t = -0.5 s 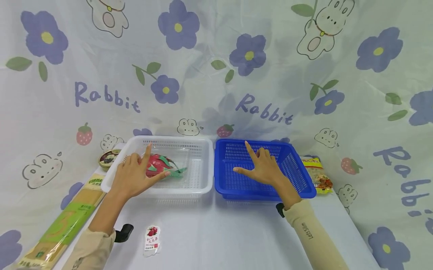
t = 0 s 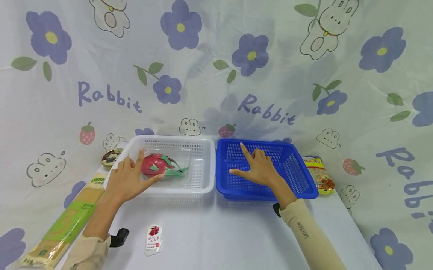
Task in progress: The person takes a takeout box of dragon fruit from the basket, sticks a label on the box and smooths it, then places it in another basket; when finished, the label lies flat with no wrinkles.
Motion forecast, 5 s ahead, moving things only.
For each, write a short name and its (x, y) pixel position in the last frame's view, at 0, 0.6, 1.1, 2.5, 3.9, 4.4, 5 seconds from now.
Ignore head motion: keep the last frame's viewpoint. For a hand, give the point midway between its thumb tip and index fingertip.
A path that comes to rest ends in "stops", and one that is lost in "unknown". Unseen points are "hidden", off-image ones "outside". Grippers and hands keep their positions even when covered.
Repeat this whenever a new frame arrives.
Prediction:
left hand: (145, 164) (132, 167) (127, 169) (112, 176) stops
right hand: (233, 159) (223, 159) (218, 160) (207, 163) (193, 164) (190, 165) (180, 167)

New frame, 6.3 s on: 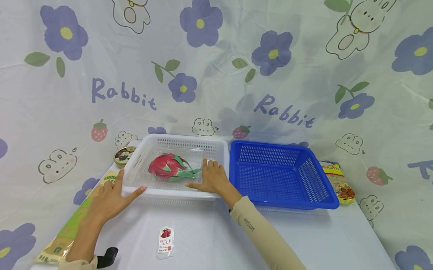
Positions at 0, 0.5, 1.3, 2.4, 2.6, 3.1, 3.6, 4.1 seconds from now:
clear plastic takeout box with dragon fruit: (175, 166) (173, 166) (171, 165) (171, 161) (172, 161) (173, 161) (178, 157) (179, 156)
right hand: (191, 172) (188, 172) (186, 169) (188, 158) (189, 159) (194, 157) (200, 155) (203, 155)

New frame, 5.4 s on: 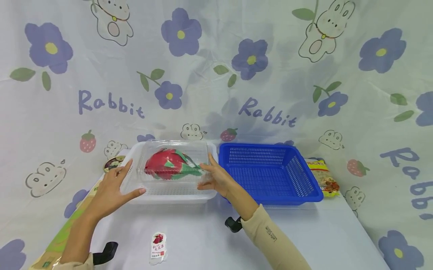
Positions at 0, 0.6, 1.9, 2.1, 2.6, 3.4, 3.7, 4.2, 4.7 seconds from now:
clear plastic takeout box with dragon fruit: (173, 163) (177, 164) (182, 169) (183, 170) (186, 173) (194, 181) (197, 185) (200, 189) (203, 198)
left hand: (131, 176) (144, 169) (149, 171) (150, 172) (154, 175) (160, 184) (163, 188) (167, 193) (169, 204)
right hand: (201, 159) (205, 160) (210, 167) (211, 168) (216, 172) (224, 181) (227, 186) (231, 190) (235, 199)

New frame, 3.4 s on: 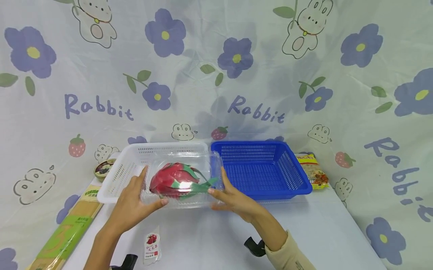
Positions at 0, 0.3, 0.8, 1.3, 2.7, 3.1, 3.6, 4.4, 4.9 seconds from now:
clear plastic takeout box with dragon fruit: (183, 179) (187, 183) (189, 188) (193, 196) (200, 213) (199, 217) (200, 223) (202, 228) (203, 231)
left hand: (150, 184) (153, 188) (156, 193) (159, 204) (167, 223) (167, 227) (167, 233) (171, 237) (171, 241)
right hand: (212, 178) (216, 183) (220, 187) (224, 195) (232, 215) (233, 221) (233, 226) (234, 232) (236, 236)

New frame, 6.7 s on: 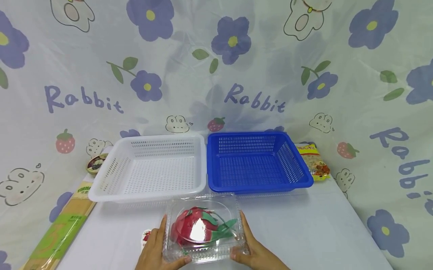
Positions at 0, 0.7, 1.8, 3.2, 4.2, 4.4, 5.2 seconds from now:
dragon fruit label sticker: (145, 239) (145, 239) (148, 238) (190, 227) (198, 232) (196, 231) (198, 224)
white label backing paper: hidden hidden hidden (191, 226) (200, 230) (197, 232) (191, 238)
left hand: (174, 237) (128, 248) (140, 254) (187, 245) (194, 254) (194, 253) (184, 251)
right hand: (233, 232) (236, 236) (242, 234) (192, 245) (191, 240) (188, 244) (198, 230)

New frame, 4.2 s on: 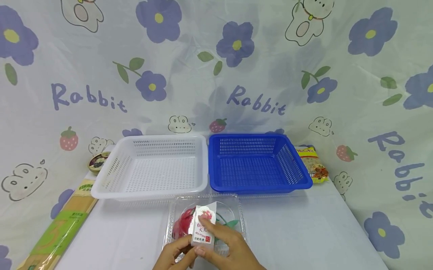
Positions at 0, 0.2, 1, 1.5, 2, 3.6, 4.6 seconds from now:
dragon fruit label sticker: (204, 227) (201, 227) (203, 219) (211, 199) (209, 213) (210, 217) (210, 217)
white label backing paper: (204, 226) (201, 228) (196, 234) (147, 215) (141, 218) (148, 239) hidden
left hand: (197, 250) (197, 250) (187, 248) (143, 233) (137, 233) unknown
right hand: (195, 236) (192, 240) (202, 227) (206, 211) (204, 220) (204, 240) (236, 228)

